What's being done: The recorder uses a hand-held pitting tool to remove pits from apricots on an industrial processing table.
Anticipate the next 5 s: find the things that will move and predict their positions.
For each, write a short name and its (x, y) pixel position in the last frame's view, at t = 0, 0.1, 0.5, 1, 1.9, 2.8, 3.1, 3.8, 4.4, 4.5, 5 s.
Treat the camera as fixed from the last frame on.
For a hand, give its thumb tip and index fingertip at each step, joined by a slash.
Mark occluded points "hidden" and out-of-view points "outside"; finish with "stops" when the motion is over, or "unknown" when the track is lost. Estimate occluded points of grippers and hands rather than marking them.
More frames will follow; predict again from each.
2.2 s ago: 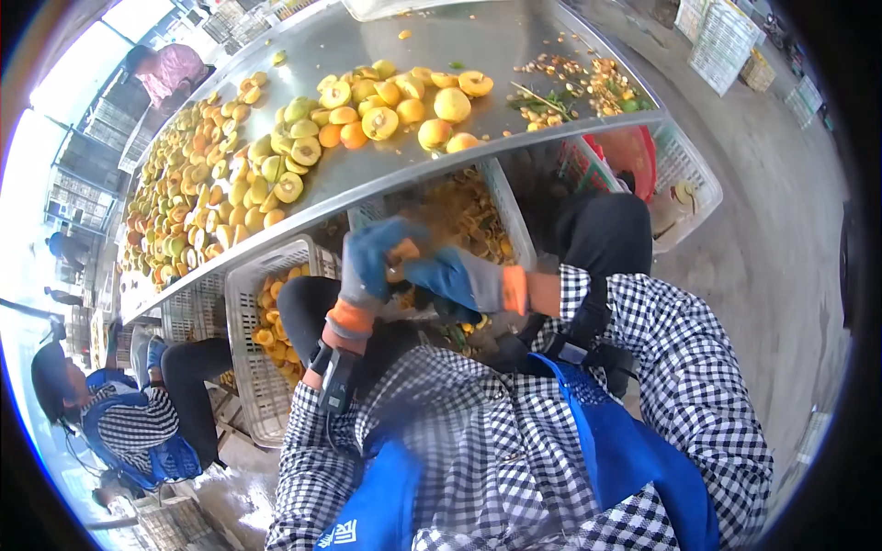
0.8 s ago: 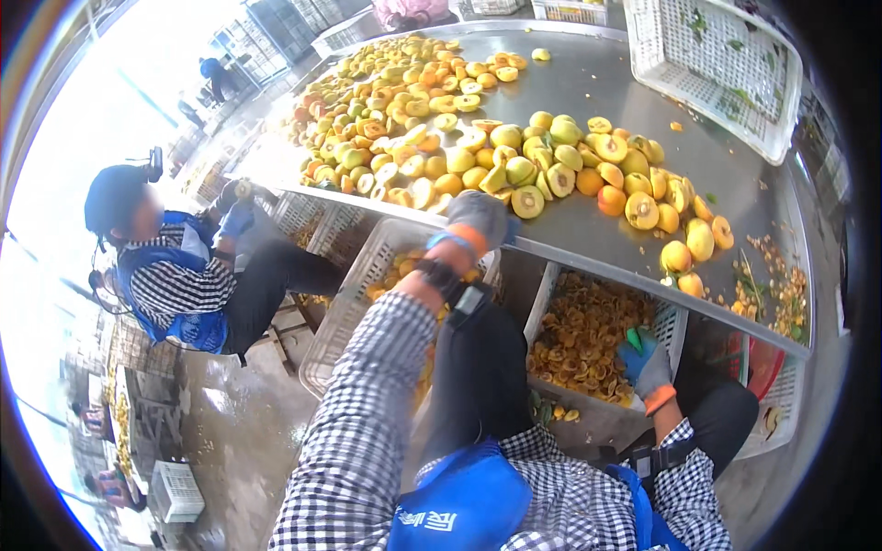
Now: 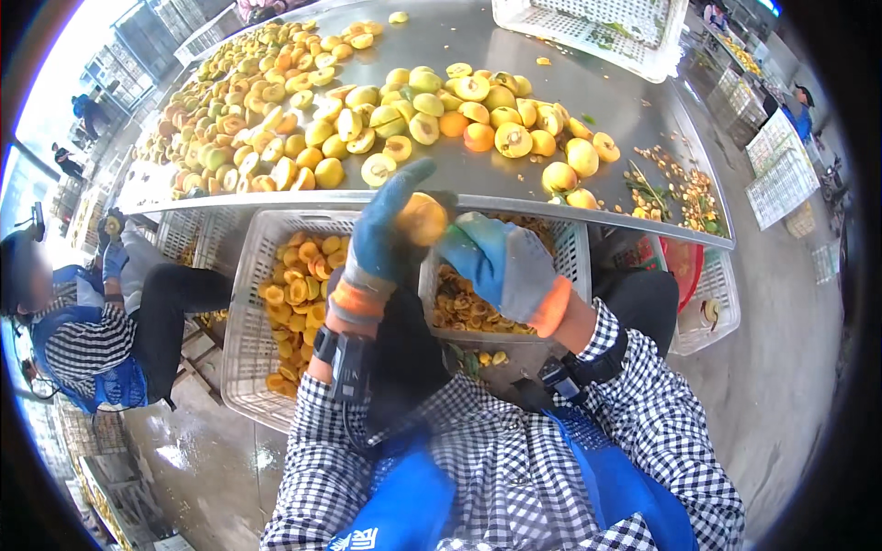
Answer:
green-handled pitting tool: (448, 234) (449, 238) hidden hidden (539, 308) (524, 289) (522, 305) (541, 242) hidden hidden hidden
orange apricot half: (420, 219) (424, 223) (438, 238) (466, 254) (539, 266) hidden hidden hidden hidden hidden hidden
yellow-green apricot half: (378, 169) (378, 169) (378, 169) (378, 169) (378, 169) (378, 169) (397, 174) (508, 254) (481, 246) (479, 248) (491, 258)
left hand: (432, 219)/(432, 180) (439, 223)/(440, 184) (429, 204)/(447, 217) (462, 222)/(477, 234) (537, 223)/(549, 247) (377, 213)/(371, 229) (396, 183)/(388, 169) (512, 224)/(520, 216) (471, 217)/(496, 220) (470, 220)/(493, 226) (486, 245)/(496, 241)
right hand: (452, 251)/(458, 235) (448, 250)/(457, 238) (450, 260)/(467, 252) (475, 290)/(470, 296) (536, 283)/(523, 323) (516, 295)/(519, 294) (516, 315)/(520, 309) (533, 253)/(532, 237) (492, 272)/(504, 271) (489, 274)/(501, 274) (487, 284)/(481, 295)

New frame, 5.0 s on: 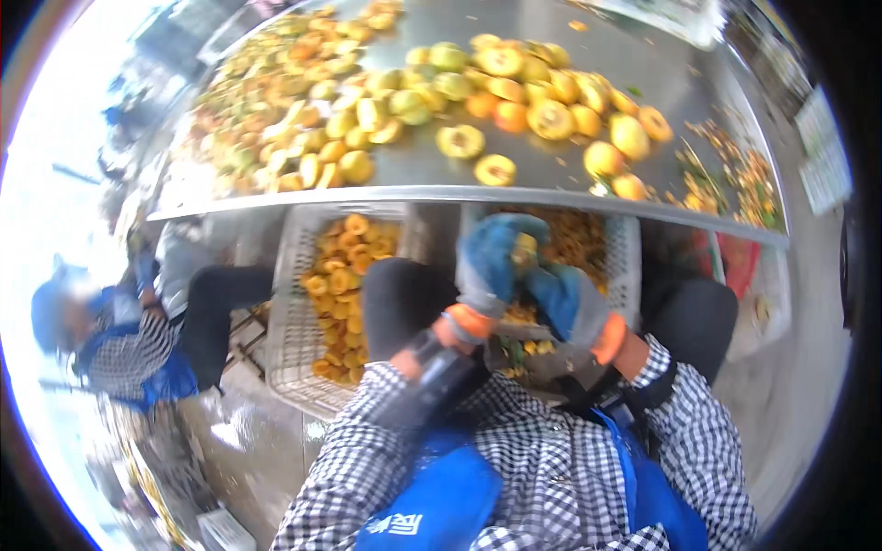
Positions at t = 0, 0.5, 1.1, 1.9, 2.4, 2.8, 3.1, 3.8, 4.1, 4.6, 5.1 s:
green-handled pitting tool: hidden (555, 316) (564, 327) (562, 312) (562, 283) (564, 277) (581, 268) (570, 294) (565, 305) (555, 326) (569, 310)
yellow-green apricot half: (524, 252) hidden hidden (570, 269) (446, 234) hidden hidden hidden hidden hidden hidden
small yellow apricot half: (495, 171) (495, 171) (495, 171) (495, 171) (495, 171) (507, 168) (514, 166) (566, 282) (576, 276) (573, 286) (582, 264)
left hand: (519, 237)/(531, 231) (548, 233)/(562, 245) (572, 244)/(579, 256) (587, 255)/(586, 267) (461, 194)/(470, 199) (492, 161)/(486, 151) (513, 143)/(516, 133) (536, 206)/(551, 193) (540, 214)/(553, 201) (561, 237)/(572, 240) (579, 222)/(583, 231)
right hand: (521, 279)/(517, 287) (540, 315)/(537, 307) (572, 300)/(541, 330) (563, 279)/(534, 332) (571, 253)/(553, 297) (553, 287)/(559, 282) (567, 280)/(566, 271) (541, 278)/(538, 272) (532, 292)/(516, 291) (541, 295)/(520, 305) (559, 294)/(538, 298)

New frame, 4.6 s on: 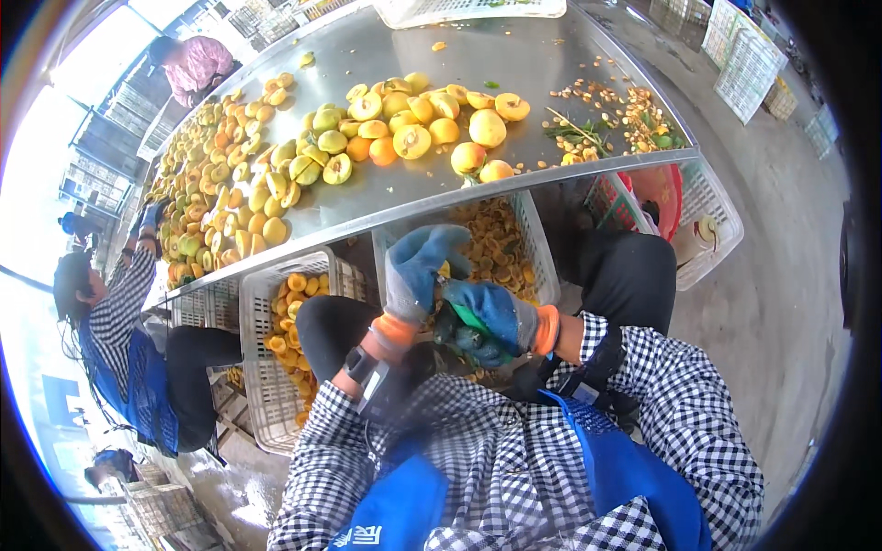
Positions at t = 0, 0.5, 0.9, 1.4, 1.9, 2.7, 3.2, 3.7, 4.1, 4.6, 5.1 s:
green-handled pitting tool: (467, 317) (478, 299) (456, 290) (437, 260) (487, 272) (508, 233) (453, 248) (463, 279) (470, 305) (467, 323) (481, 277)
small yellow apricot half: (442, 273) (456, 253) (443, 238) (425, 233) hidden hidden hidden hidden hidden hidden hidden
yellow-green apricot half: (336, 169) (336, 169) (336, 169) (336, 169) (336, 169) (472, 233) (432, 238) (432, 237) (445, 265) (466, 283) hidden
left hand: (445, 237)/(463, 237) (464, 220)/(475, 226) (446, 206)/(462, 206) (408, 198)/(432, 190) (324, 214)/(311, 211) (470, 227)/(476, 194) (442, 223)/(444, 204) (416, 226)/(433, 218) (448, 236)/(461, 240) (483, 270)/(485, 272) (306, 244)/(295, 240)
right hand: (443, 293)/(430, 307) (461, 287)/(447, 297) (446, 263)/(438, 312) (441, 266)/(436, 286) (476, 278)/(490, 275) (482, 210)/(471, 205) (448, 255)/(464, 250) (440, 268)/(442, 276) (453, 293)/(438, 290) (463, 300)/(450, 342) (473, 288)/(476, 281)

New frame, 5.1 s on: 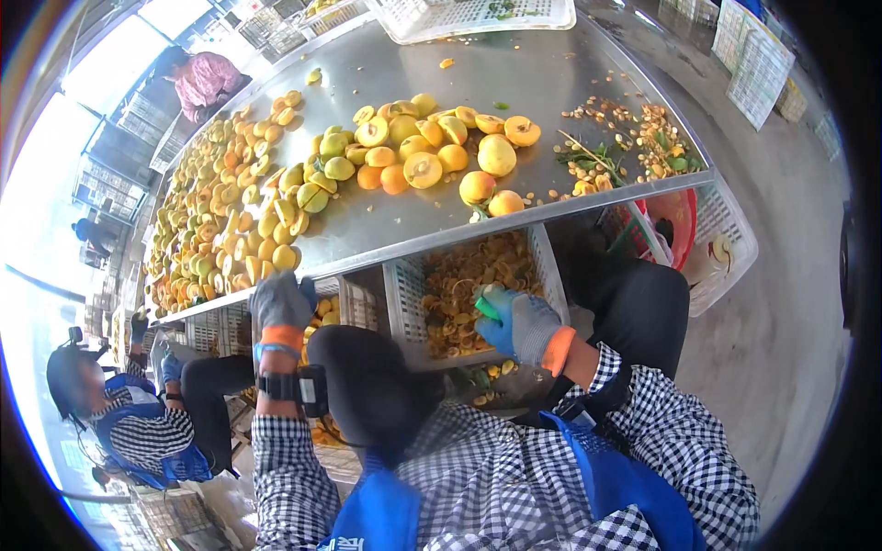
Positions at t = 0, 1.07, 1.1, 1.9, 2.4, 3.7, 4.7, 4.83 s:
green-handled pitting tool: (487, 307) hidden hidden hidden hidden (467, 337) (477, 230) (472, 240)
deep orange apricot half: (395, 179) (416, 291) (419, 295) (446, 297) (455, 312) (421, 296) hidden hidden
yellow apricot half: (423, 169) (423, 169) (423, 169) (423, 169) (423, 169) (423, 169) (433, 255) (437, 268)
left hand: (312, 271)/(301, 267) (418, 261)/(427, 256) (419, 262)/(430, 261) (446, 261)/(455, 263) (455, 279)/(469, 288) (407, 263)/(418, 262) (421, 222)/(435, 212) (449, 249)/(439, 223)
right hand: (478, 320)/(481, 310) (425, 305)/(441, 299) (426, 306)/(442, 303) (444, 324)/(448, 331) (452, 375)/(448, 354) (463, 306)/(452, 361) (462, 253)/(471, 240) (457, 260)/(464, 241)

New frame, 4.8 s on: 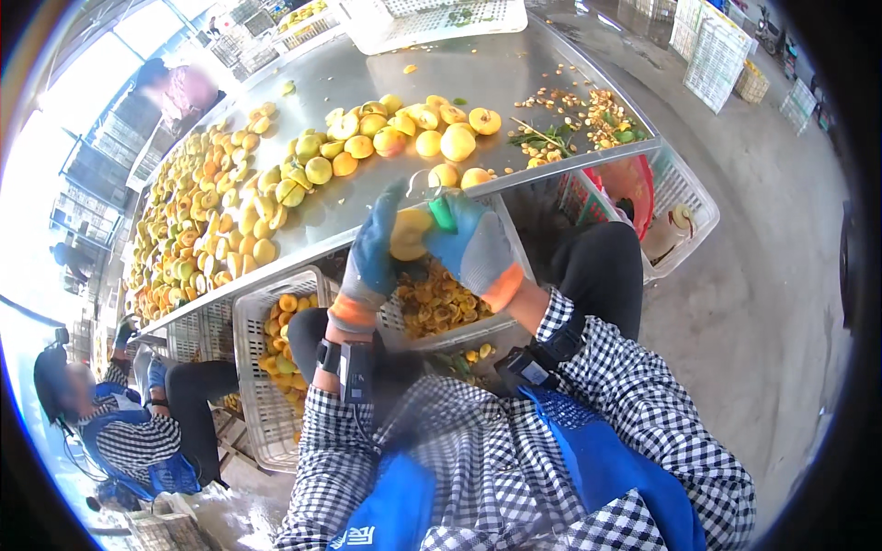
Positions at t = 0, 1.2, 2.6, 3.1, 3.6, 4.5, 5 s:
green-handled pitting tool: (440, 214) hidden hidden (441, 332) (439, 320) (447, 288) (450, 279)
yellow apricot half: (409, 233) (398, 250) (421, 281) (427, 292) (427, 283) hidden hidden
blushed yellow apricot half: (442, 176) (442, 176) (442, 176) (442, 176) (442, 176) (442, 176) (379, 177)
left hand: (419, 221)/(409, 203) (374, 226)/(400, 221) (403, 251)/(408, 248) (432, 283)/(433, 269) (445, 291)/(450, 268) (283, 269)/(264, 261) (379, 187)/(382, 175)
right hand: (427, 233)/(433, 216) (411, 271)/(431, 259) (412, 311)/(405, 302) (418, 336)/(400, 327) (414, 321)/(407, 329) (452, 301)/(443, 282) (450, 285)/(447, 278)

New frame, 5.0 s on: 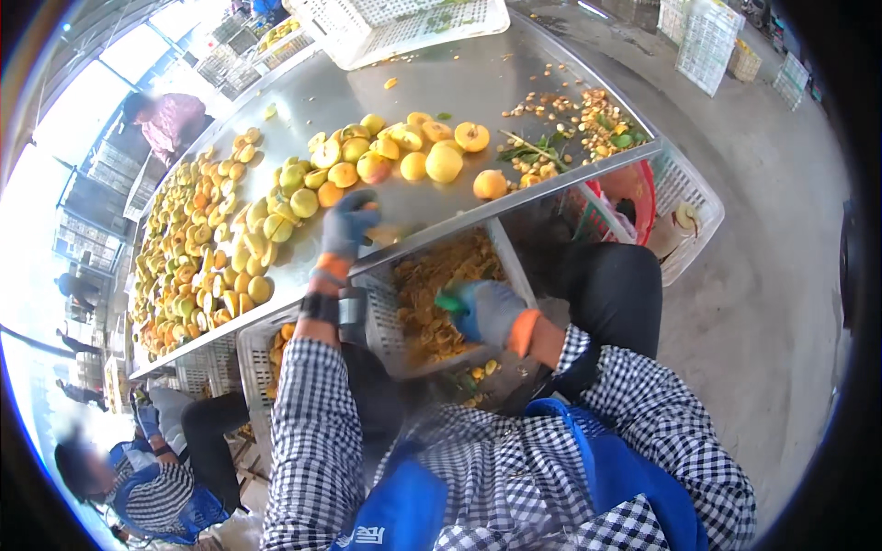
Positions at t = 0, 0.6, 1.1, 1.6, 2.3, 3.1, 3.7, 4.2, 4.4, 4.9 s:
green-handled pitting tool: (449, 303) hidden hidden (430, 323) (427, 308) hidden hidden (457, 354) (430, 338) (437, 315)
blushed yellow apricot half: (369, 207) (374, 291) (389, 282) (417, 285) hidden hidden hidden hidden hidden hidden
large yellow apricot half: (444, 163) (444, 163) (444, 163) (444, 163) (444, 163) (404, 240) (399, 284) (446, 308) (420, 294) hidden
left hand: (372, 211)/(375, 197) (380, 265)/(382, 244) (373, 260)/(379, 251) (409, 257)/(428, 261) (264, 357)/(248, 354) (398, 222)/(404, 200) (419, 274)/(407, 253) (452, 296)/(458, 298) (417, 268)/(439, 275) (342, 236)/(326, 217)
right hand: (449, 310)/(446, 302) (399, 295)/(418, 277) (397, 301)/(389, 319) (417, 339)/(413, 340) (426, 316)/(439, 321) (427, 262)/(435, 263) (409, 302)/(411, 300) (455, 332)/(439, 369) (416, 314)/(410, 358) (433, 322)/(439, 342)

